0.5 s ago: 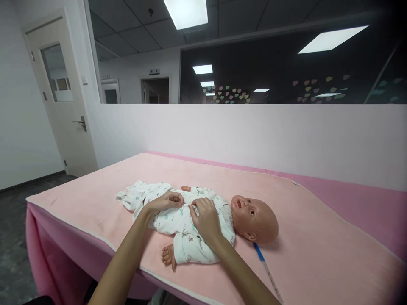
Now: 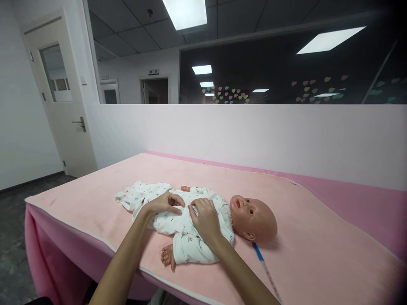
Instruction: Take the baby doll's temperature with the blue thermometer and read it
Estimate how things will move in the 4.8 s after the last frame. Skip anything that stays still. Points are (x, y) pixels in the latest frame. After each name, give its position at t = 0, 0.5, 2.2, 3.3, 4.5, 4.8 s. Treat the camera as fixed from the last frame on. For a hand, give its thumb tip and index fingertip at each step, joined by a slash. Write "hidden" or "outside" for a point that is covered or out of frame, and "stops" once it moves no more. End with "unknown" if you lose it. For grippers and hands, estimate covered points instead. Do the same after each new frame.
thermometer with blue cap: (266, 270) (266, 270) (274, 262) (206, 178) (215, 181) (219, 178)
left hand: (181, 213)/(186, 208) (181, 216)/(185, 210) (216, 196)/(217, 193) (189, 176)/(194, 182) (197, 181)/(198, 181) (205, 187)/(205, 185)
right hand: (192, 205)/(192, 209) (192, 206)/(192, 209) (305, 280)/(303, 291) (219, 180)/(218, 183) (231, 182)/(229, 182) (230, 170)/(227, 172)

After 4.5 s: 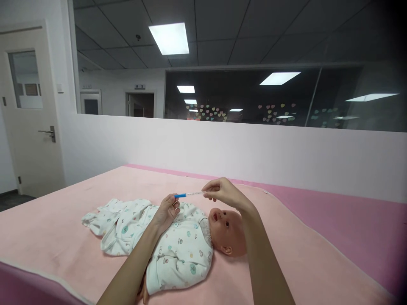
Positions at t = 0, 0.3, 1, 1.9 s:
thermometer with blue cap: (191, 194) (194, 191) (238, 173) (209, 174)
left hand: (174, 195)/(176, 195) (182, 200)/(183, 199) (180, 196)/(182, 195) (178, 194)/(179, 194)
right hand: (205, 194)/(204, 194) (204, 183)/(202, 185) (223, 167)/(208, 180) (215, 173)/(214, 179)

